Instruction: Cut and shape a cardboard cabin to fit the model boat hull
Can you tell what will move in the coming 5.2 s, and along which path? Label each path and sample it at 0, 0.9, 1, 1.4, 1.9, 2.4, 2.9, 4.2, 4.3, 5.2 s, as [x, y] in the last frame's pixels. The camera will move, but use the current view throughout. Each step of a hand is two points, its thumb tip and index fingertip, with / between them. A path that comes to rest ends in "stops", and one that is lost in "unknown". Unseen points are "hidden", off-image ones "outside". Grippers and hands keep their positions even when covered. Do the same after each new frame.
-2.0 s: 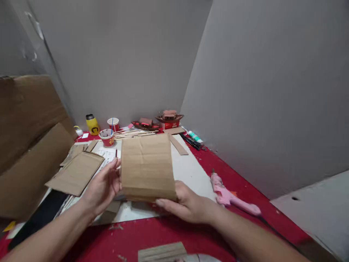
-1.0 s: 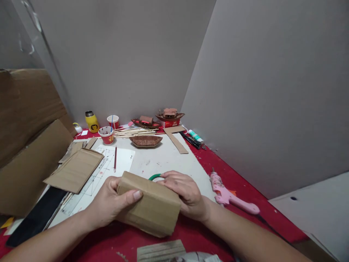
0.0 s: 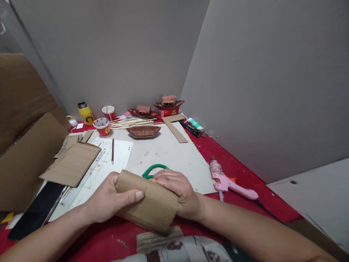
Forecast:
curved cardboard piece with printed back: [147, 202] [142, 184] [141, 175] [141, 189] [141, 156] [143, 151] [143, 152] [186, 121] [193, 116] [239, 99]
left hand: [144, 194]/[145, 196] [140, 180]/[141, 177] [137, 173]/[138, 170] [136, 174]/[140, 167] [125, 160]/[127, 154] [125, 158]/[124, 156] [125, 160]/[125, 156] [137, 143]/[138, 146] [136, 120]/[136, 120] [149, 111]/[136, 96]
right hand: [157, 199]/[147, 187] [157, 172]/[152, 152] [161, 160]/[158, 143] [157, 168]/[158, 170] [158, 161]/[155, 158] [160, 156]/[156, 153] [159, 157]/[157, 155] [206, 123]/[204, 122] [214, 120]/[213, 120] [258, 109]/[264, 110]

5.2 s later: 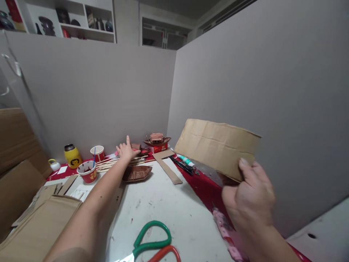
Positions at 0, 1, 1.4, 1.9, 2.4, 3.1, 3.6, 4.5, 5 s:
curved cardboard piece with printed back: [217, 147] [197, 152] [154, 189] [156, 188] [149, 202] [149, 211] [146, 213] [139, 215] [140, 214]
red-decked model boat with rounded brown cabin: [136, 150] [148, 170] [141, 255] [136, 251] [135, 261] outside outside outside outside
left hand: [140, 150]/[127, 136] [144, 179]/[137, 139] outside/[122, 193] outside/[122, 198] outside/[114, 201] outside/[112, 205] outside/[117, 206] outside/[128, 214] outside/[127, 219]
right hand: [237, 158]/[243, 158] [219, 160]/[224, 154] [176, 186]/[175, 178] [174, 187]/[175, 179] [164, 195]/[166, 186] [159, 203]/[160, 193] [158, 203]/[158, 193] [156, 203]/[156, 194] [157, 202]/[156, 188]

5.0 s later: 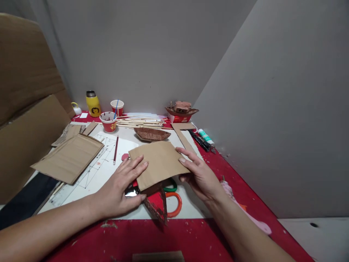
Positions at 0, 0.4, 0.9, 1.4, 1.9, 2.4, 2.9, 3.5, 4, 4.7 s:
curved cardboard piece with printed back: [158, 164] [159, 163] [162, 166] [163, 165] [158, 167] [157, 165] [130, 113] [114, 95] [111, 93] [86, 72]
red-decked model boat with rounded brown cabin: [153, 196] [155, 198] [155, 198] [155, 198] [155, 198] [155, 198] [151, 184] [145, 179] [156, 171] [159, 111]
left hand: [142, 194]/[148, 164] [132, 179]/[134, 161] [129, 167]/[128, 161] [132, 168]/[132, 161] [129, 168]/[137, 171] [127, 166]/[133, 166] [109, 137]/[104, 143] [99, 130]/[94, 135] [97, 130]/[91, 136] [80, 119]/[72, 126]
right hand: [178, 159]/[176, 149] [176, 160]/[175, 152] [175, 165]/[175, 156] [175, 166]/[175, 157] [176, 166]/[176, 156] [187, 160]/[178, 149] [162, 189]/[153, 168] [145, 201]/[148, 156] [162, 177]/[156, 160] [162, 116]/[161, 101]

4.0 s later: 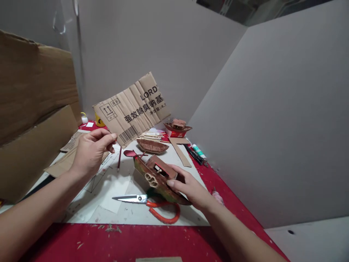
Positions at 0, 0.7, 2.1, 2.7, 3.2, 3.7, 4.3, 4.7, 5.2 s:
curved cardboard piece with printed back: [133, 110] [119, 94] [159, 118] [163, 136] [158, 153] [143, 159] [135, 157] [149, 126] [121, 142]
red-decked model boat with rounded brown cabin: [159, 178] [162, 125] hidden hidden hidden [159, 126] stops
left hand: [118, 136]/[113, 141] [108, 127]/[102, 131] [133, 155]/[130, 162] [150, 173]/[144, 180] [144, 188]/[148, 182] [153, 187]/[146, 167] [145, 180]/[141, 173] [154, 180]/[151, 171] [147, 154]/[147, 154]
right hand: [166, 181]/[159, 167] [164, 130]/[163, 118] [135, 153]/[133, 154] [150, 172]/[147, 163] [163, 197]/[151, 180] [157, 194]/[153, 189] [149, 183]/[147, 180] [171, 157]/[171, 159] [150, 161]/[145, 157]

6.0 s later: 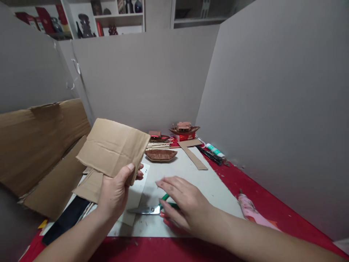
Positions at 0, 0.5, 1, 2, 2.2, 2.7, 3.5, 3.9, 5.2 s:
curved cardboard piece with printed back: [115, 148] [109, 144] [102, 137] [122, 142] [125, 145] [128, 149] [129, 149] [133, 152] [142, 158]
scissors with green and orange handles: [159, 210] [161, 213] [163, 206] [166, 190] [167, 191] [171, 193] [173, 196] [174, 196] [179, 202]
left hand: [136, 163]/[135, 165] [126, 163]/[128, 165] [118, 160]/[120, 153] [138, 167]/[137, 164] [140, 168]/[140, 166] [143, 171]/[144, 168] [143, 174]/[143, 174] [135, 164]/[138, 154] [144, 175]/[146, 161]
right hand: [164, 203]/[155, 189] [187, 220]/[179, 219] unknown

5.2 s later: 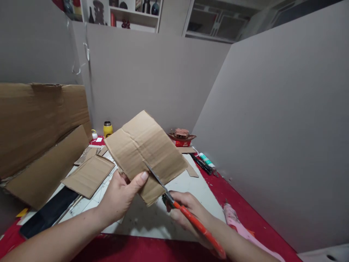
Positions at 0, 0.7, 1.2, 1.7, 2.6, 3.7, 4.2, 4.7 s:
curved cardboard piece with printed back: [146, 155] [149, 159] [148, 160] [148, 167] [153, 174] [151, 181] [155, 189] [163, 199]
scissors with green and orange handles: [175, 204] [173, 202] [174, 200] [174, 203] [175, 204] [170, 200] [173, 207] [182, 220]
left hand: [147, 172]/[148, 159] [139, 164]/[145, 164] [141, 166]/[144, 169] [140, 164]/[144, 156] [146, 170]/[150, 164] [148, 170]/[153, 176] [152, 178]/[158, 185] [155, 185]/[158, 208]
right hand: [167, 211]/[176, 216] [165, 210]/[169, 216] [166, 209]/[176, 216] [163, 213]/[169, 218] [163, 226]/[170, 225] [158, 207]/[165, 222] [164, 215]/[171, 227] [159, 219]/[152, 226]

